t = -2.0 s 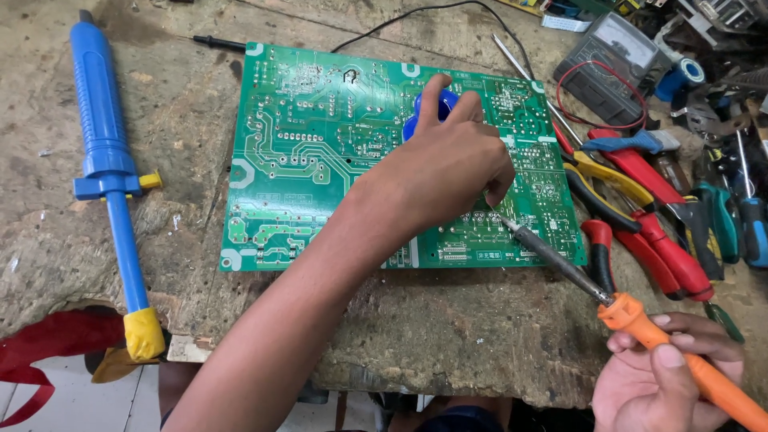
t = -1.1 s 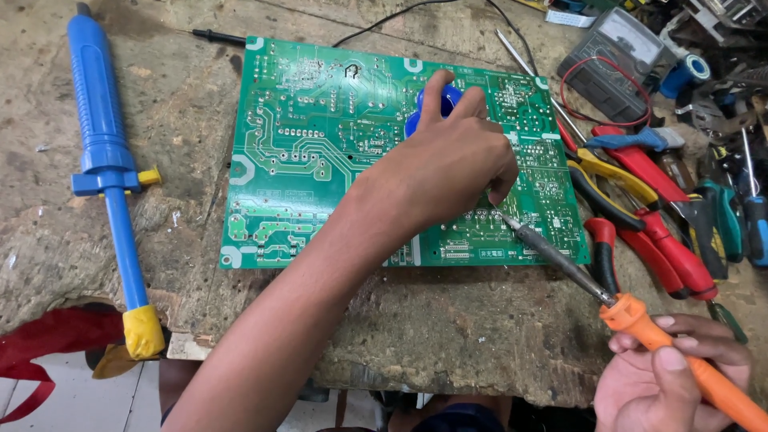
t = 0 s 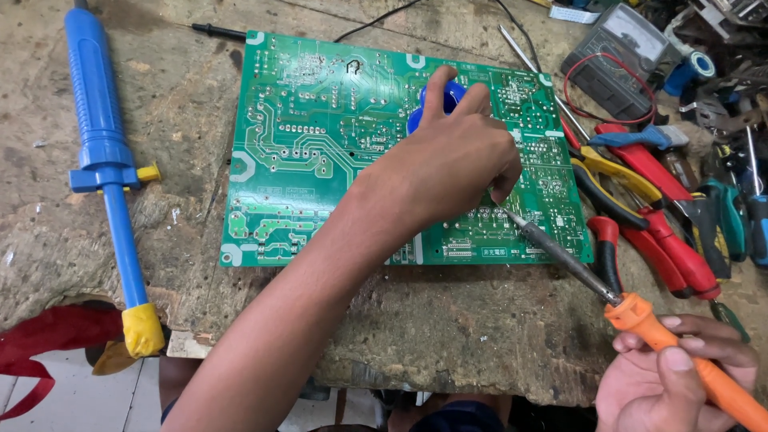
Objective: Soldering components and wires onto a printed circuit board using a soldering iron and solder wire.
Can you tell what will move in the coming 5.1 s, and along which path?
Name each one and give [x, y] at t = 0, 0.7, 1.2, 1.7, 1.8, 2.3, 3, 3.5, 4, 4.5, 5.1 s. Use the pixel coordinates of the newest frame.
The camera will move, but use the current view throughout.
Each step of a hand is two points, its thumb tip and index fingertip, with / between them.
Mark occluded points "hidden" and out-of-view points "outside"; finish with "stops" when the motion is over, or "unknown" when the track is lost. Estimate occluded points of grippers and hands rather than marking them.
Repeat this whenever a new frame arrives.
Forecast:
orange-handled soldering iron: [629, 313] [627, 312] [627, 312] [665, 318] [677, 319] [688, 318] [686, 318] [687, 318] [688, 317] [689, 317] [695, 318]
left hand: [479, 192]/[489, 203] [475, 191]/[489, 201] [479, 189]/[488, 203] [477, 188]/[489, 203] [476, 188]/[489, 202] [479, 193]/[490, 202] [476, 189]/[490, 202] [476, 190]/[491, 203] [479, 189]/[491, 203] [465, 175]/[504, 175] [498, 159]/[516, 157]
right hand: [670, 352]/[685, 348] [669, 352]/[685, 347] [667, 350]/[684, 349] [708, 366]/[723, 363] [723, 369]/[730, 365] [737, 367]/[738, 359] [735, 365]/[733, 357] [737, 366]/[737, 355] [739, 367]/[739, 360] [741, 366]/[742, 361] [737, 363]/[751, 365]

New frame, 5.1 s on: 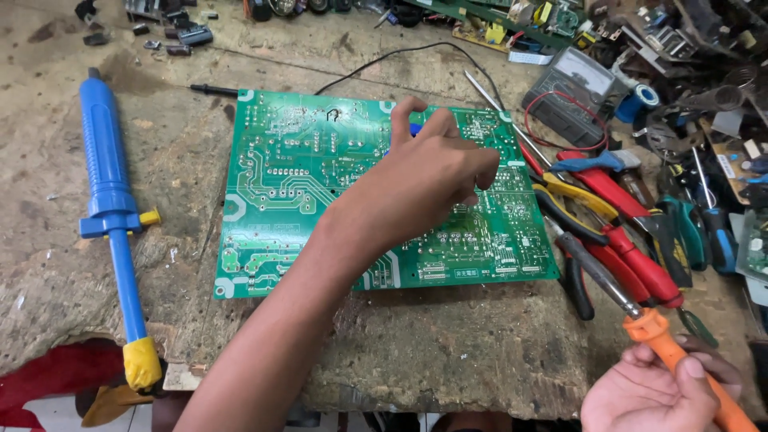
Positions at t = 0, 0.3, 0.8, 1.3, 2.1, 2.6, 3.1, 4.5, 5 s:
orange-handled soldering iron: [646, 325] [655, 321] outside outside [759, 107] [745, 110] stops
yellow and black cutting pliers: [569, 205] [569, 205] [569, 205] [569, 205] [569, 205] [561, 190] [574, 189] [550, 186] [552, 183]
left hand: [456, 191]/[469, 189] [468, 194]/[484, 188] [486, 188]/[536, 171] [498, 196]/[519, 188] [509, 183]/[506, 189] [497, 170]/[489, 173] [522, 167]/[515, 170] [508, 153]/[500, 158] [506, 153]/[500, 157]
right hand: [691, 366]/[704, 367] [713, 365]/[708, 364] outside outside outside [549, 185]/[558, 184] [585, 199]/[587, 198] [550, 202]/[596, 215] [551, 199]/[599, 209]

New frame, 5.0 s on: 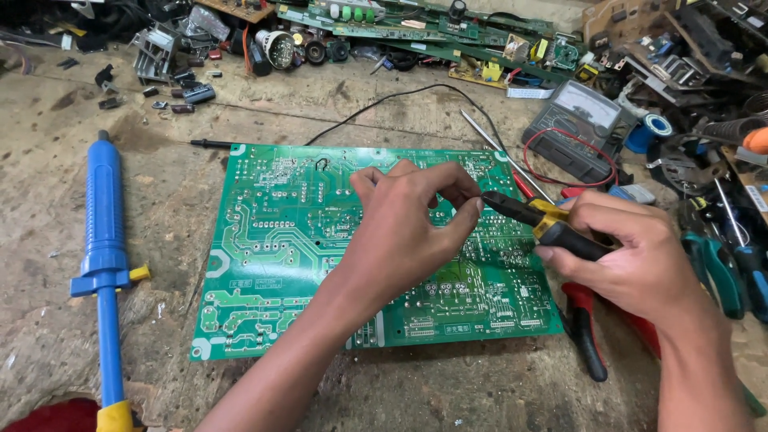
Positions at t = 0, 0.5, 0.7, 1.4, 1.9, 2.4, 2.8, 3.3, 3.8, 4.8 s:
yellow and black cutting pliers: [550, 223] [561, 217] [556, 217] [553, 218] [559, 223] [570, 227] [574, 222] [562, 224] [555, 223] [555, 224]
left hand: [482, 204]/[478, 207] [484, 203]/[480, 204] [485, 205]/[480, 202] [483, 204]/[479, 204] [483, 209]/[482, 212] [495, 215]/[490, 219] [490, 212]/[483, 215] [490, 210]/[480, 209] stops
right hand: [540, 248]/[592, 259] [547, 247]/[590, 251] [544, 244]/[588, 251] [541, 243]/[594, 255] [555, 252]/[558, 198] [576, 248]/[566, 198] [569, 244]/[566, 201] [559, 239]/[609, 261] [542, 245]/[583, 260] [543, 242]/[577, 258]

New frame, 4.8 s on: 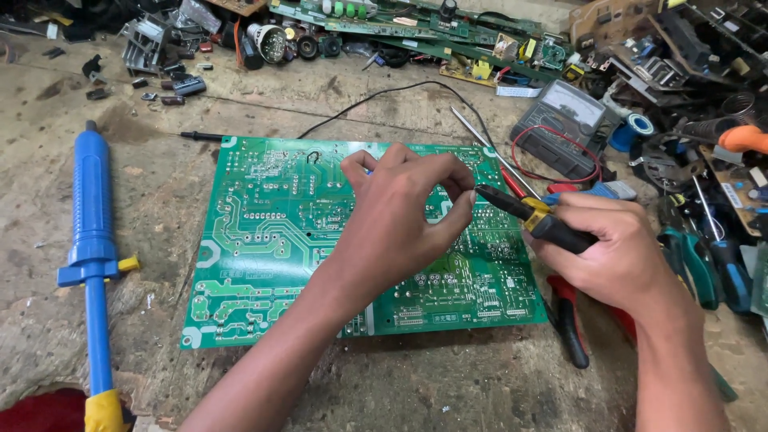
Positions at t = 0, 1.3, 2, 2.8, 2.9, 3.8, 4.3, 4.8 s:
yellow and black cutting pliers: [540, 217] [533, 220] [535, 211] [568, 225] [557, 233] [556, 244] stops
short thin jumper wire: [470, 188] [465, 186] [461, 184] hidden hidden [506, 227] [498, 230] [503, 234]
left hand: [473, 199]/[470, 195] [461, 199]/[462, 210] [459, 194]/[451, 210] [486, 208]/[480, 211] [487, 208]/[481, 212] [497, 229]/[492, 228] [496, 232]/[483, 232] [499, 241]/[494, 231]
right hand: [528, 234]/[560, 249] [518, 249]/[523, 255] [533, 221]/[568, 245] [555, 232]/[577, 241] [560, 218]/[575, 207] [513, 229]/[515, 228] [503, 235]/[511, 234] [510, 234]/[512, 237]

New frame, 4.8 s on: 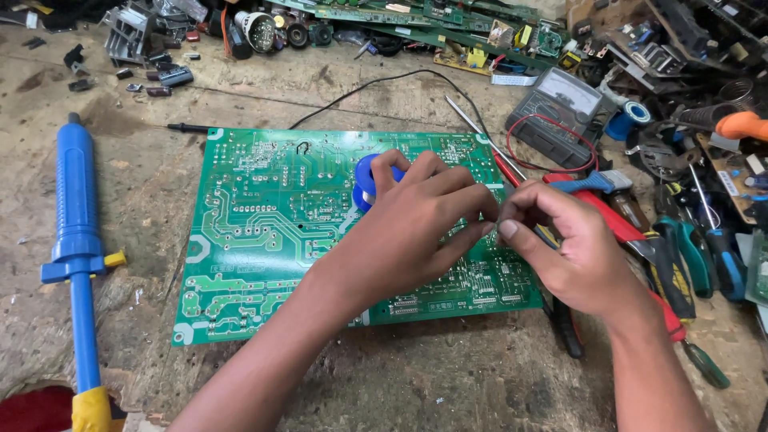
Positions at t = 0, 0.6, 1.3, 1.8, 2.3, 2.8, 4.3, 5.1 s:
blue spool of solder wire: [374, 181] [374, 181] [374, 181] [374, 181] [380, 186] [462, 199] [434, 200] [431, 281]
short thin jumper wire: [496, 223] [489, 217] [442, 249] [429, 250] stops
left hand: [491, 230]/[487, 220] [481, 223]/[476, 219] [441, 256]/[435, 252] [459, 272]/[448, 255] [392, 202]/[391, 161] [464, 239]/[502, 160] [456, 229]/[474, 172] [444, 313]/[471, 261]
right hand: [503, 223]/[505, 226] [497, 227]/[505, 220] [594, 177]/[594, 168] [659, 169]/[658, 169] [607, 168]/[608, 170] [497, 232]/[494, 187] [693, 150]/[671, 159] [752, 148]/outside

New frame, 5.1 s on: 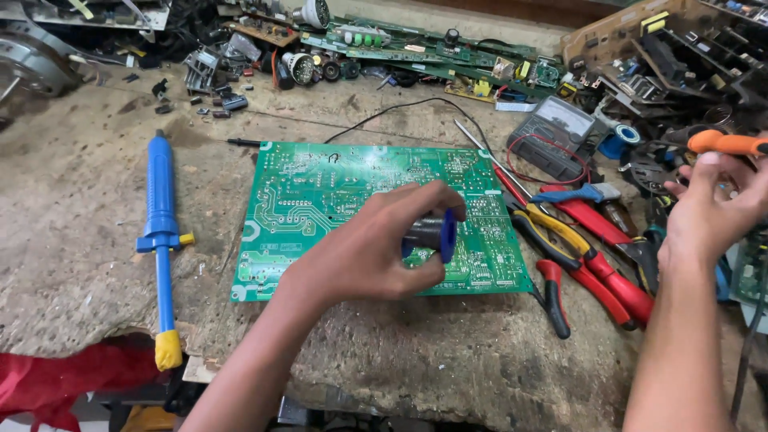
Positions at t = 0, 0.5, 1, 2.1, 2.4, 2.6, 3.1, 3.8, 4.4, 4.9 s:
orange-handled soldering iron: [709, 143] [746, 149] hidden [516, 323] [517, 326] [514, 324] [579, 331] [597, 329] [592, 329] [591, 327]
blue spool of solder wire: [431, 235] [400, 206] [389, 219] [381, 225] [381, 225] [382, 226] [370, 182] [356, 178] stops
left hand: [441, 261]/[460, 223] [400, 229]/[426, 194] [388, 245]/[424, 204] [385, 248]/[411, 213] [386, 248]/[411, 214] [387, 248]/[414, 215] [372, 200]/[379, 163] [427, 227]/[421, 215] [417, 243]/[418, 241] [414, 256]/[420, 259]
right hand: [713, 159]/[750, 141] [758, 177]/[743, 159] unknown

